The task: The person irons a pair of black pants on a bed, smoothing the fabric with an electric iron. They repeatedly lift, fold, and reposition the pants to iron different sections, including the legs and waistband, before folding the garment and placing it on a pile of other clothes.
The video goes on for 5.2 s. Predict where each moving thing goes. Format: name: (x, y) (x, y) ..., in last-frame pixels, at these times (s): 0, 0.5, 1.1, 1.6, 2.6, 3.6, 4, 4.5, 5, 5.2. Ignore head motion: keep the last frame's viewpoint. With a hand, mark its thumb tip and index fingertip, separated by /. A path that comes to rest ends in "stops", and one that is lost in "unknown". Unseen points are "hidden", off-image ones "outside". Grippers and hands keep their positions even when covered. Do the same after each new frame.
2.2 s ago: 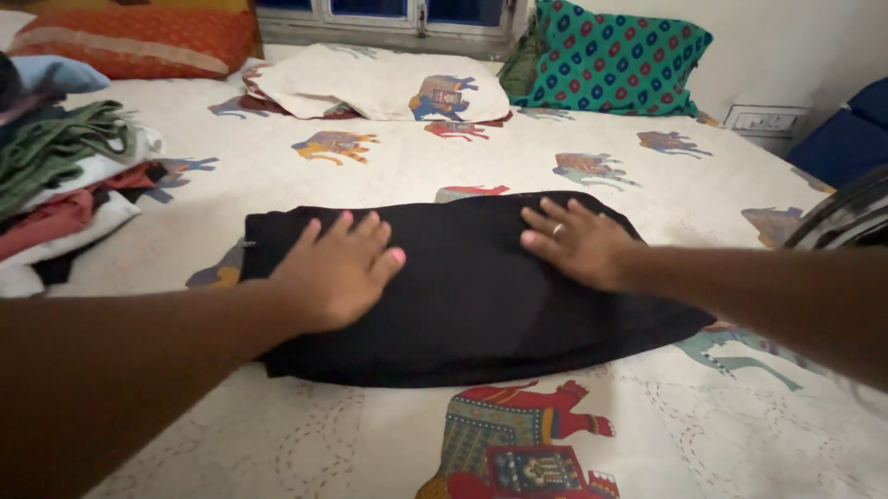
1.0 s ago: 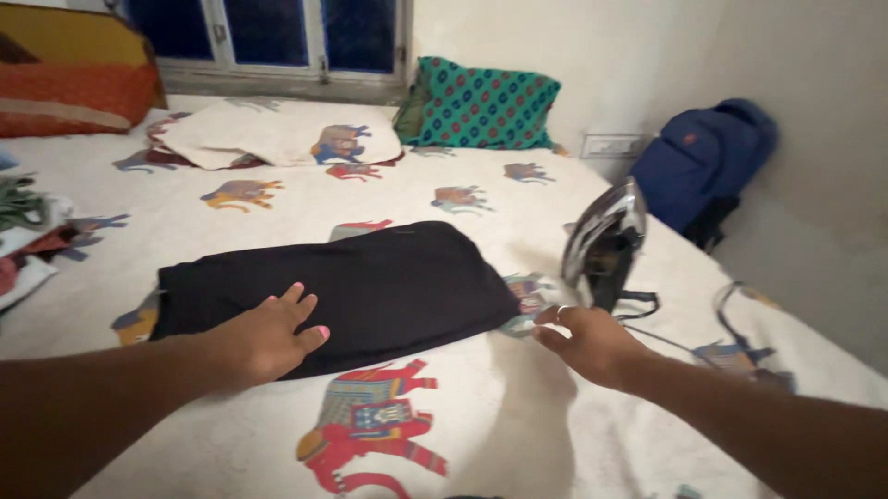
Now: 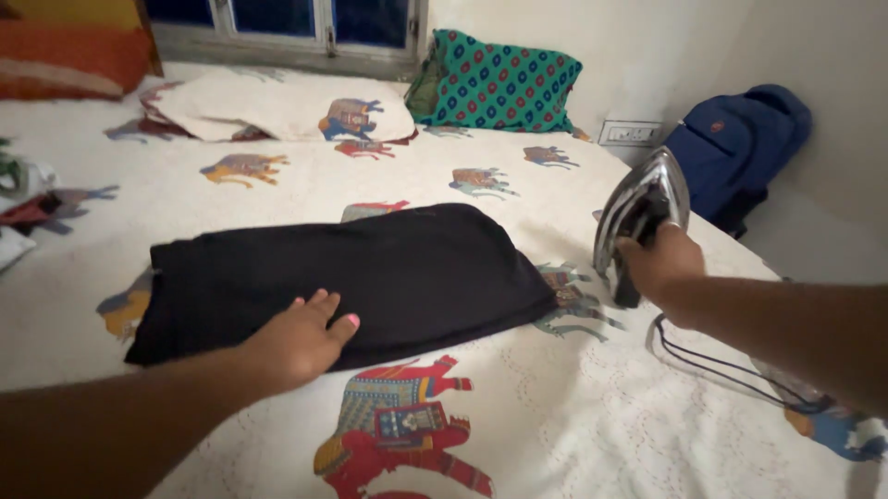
black pants: (347, 287) (347, 287) (347, 287) (347, 287) (347, 287) (347, 287) (347, 287) (347, 287) (317, 293) (317, 281)
chrome and black electric iron: (641, 226) (559, 211) (498, 278) (476, 270) (412, 278) (349, 307) (347, 273) (389, 309) (477, 332) (517, 313)
left hand: (355, 326)/(336, 301) (354, 317)/(336, 299) (269, 301)/(261, 268) (250, 293)/(239, 258) (235, 285)/(229, 253) (212, 279)/(209, 247) (217, 284)/(215, 251) (225, 285)/(221, 250) (231, 315)/(159, 293) (239, 287)/(190, 301)
right hand: (620, 242)/(648, 249) (546, 168)/(554, 187) (453, 206)/(472, 215) (415, 201)/(440, 203) (335, 218)/(380, 237) (252, 262)/(306, 277) (251, 217)/(310, 240) (291, 249)/(347, 266) (393, 270)/(434, 283) (450, 245)/(490, 272)

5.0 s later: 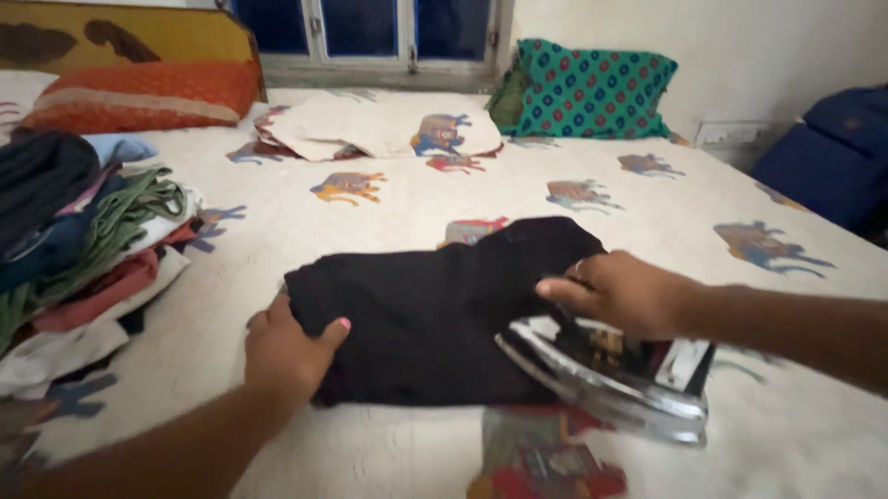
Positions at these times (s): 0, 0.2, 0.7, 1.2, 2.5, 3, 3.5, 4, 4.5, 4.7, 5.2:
black pants: (465, 316) (453, 299) (540, 297) (574, 294) (564, 328) (564, 328) (564, 328) (543, 295) (534, 266) (453, 206) (482, 305)
chrome and black electric iron: (613, 363) (669, 345) (782, 313) (842, 333) (591, 293) (580, 283) (626, 326) (752, 356) (766, 342) (771, 323) (792, 347)
left hand: (346, 327)/(278, 300) (355, 299)/(304, 310) (485, 231)/(460, 224) (532, 276)/(528, 263) (469, 293)/(450, 259) (459, 294)/(445, 260) (448, 297)/(436, 264) (495, 274)/(464, 292) (502, 213)/(506, 225) (469, 144)/(456, 151) (502, 272)/(481, 251)
right hand: (536, 291)/(573, 305) (600, 263)/(640, 295) (714, 212)/(753, 265) (760, 230)/(806, 285) (529, 231)/(569, 249) (521, 215)/(558, 229) (541, 272)/(583, 287) (654, 287)/(697, 317) (702, 284)/(721, 315) (708, 266)/(732, 298) (700, 260)/(739, 304)

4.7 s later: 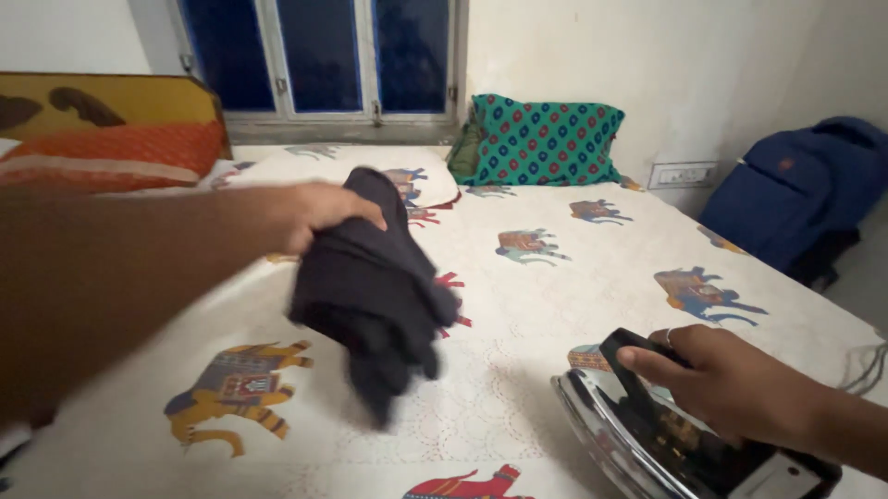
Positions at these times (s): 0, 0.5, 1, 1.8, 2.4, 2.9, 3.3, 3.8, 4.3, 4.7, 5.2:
black pants: (372, 288) (413, 388) (415, 397) (415, 397) (415, 397) (415, 397) (415, 397) (448, 389) (423, 406) (320, 335) outside
chrome and black electric iron: (680, 432) (692, 489) (460, 407) (445, 443) (652, 382) (662, 290) (661, 303) (662, 296) (662, 296) (662, 296) hidden
left hand: (388, 223)/(380, 227) (426, 356)/(412, 328) (351, 407)/(345, 365) (331, 417)/(338, 380) (346, 419)/(346, 380) (345, 430)/(354, 399) (365, 401)/(354, 360) (390, 372)/(344, 392) (385, 364)/(399, 377) (223, 308)/(266, 314) outside
right hand: (627, 354)/(655, 385) (611, 355)/(655, 400) (426, 317)/(464, 321) (414, 359)/(463, 376) (614, 275)/(661, 319) (678, 269)/(667, 268) (664, 318)/(679, 326) (564, 380)/(585, 401) (440, 376)/(434, 372) (354, 280)/(333, 281) (11, 187)/(12, 192)

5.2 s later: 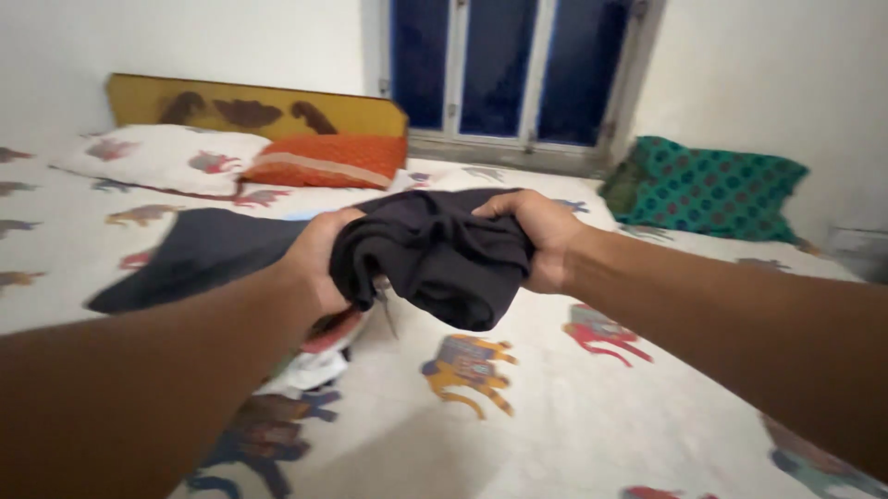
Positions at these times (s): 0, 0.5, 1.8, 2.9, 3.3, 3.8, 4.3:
black pants: (433, 254) (246, 245) (232, 280) (131, 271) stops
left hand: (372, 216)/(395, 211) (193, 227)/(173, 231) (217, 315)/(231, 280) outside unknown
right hand: (478, 212)/(461, 213) (286, 218)/(278, 223) (254, 315)/(263, 284) (77, 329)/(149, 281) outside unknown

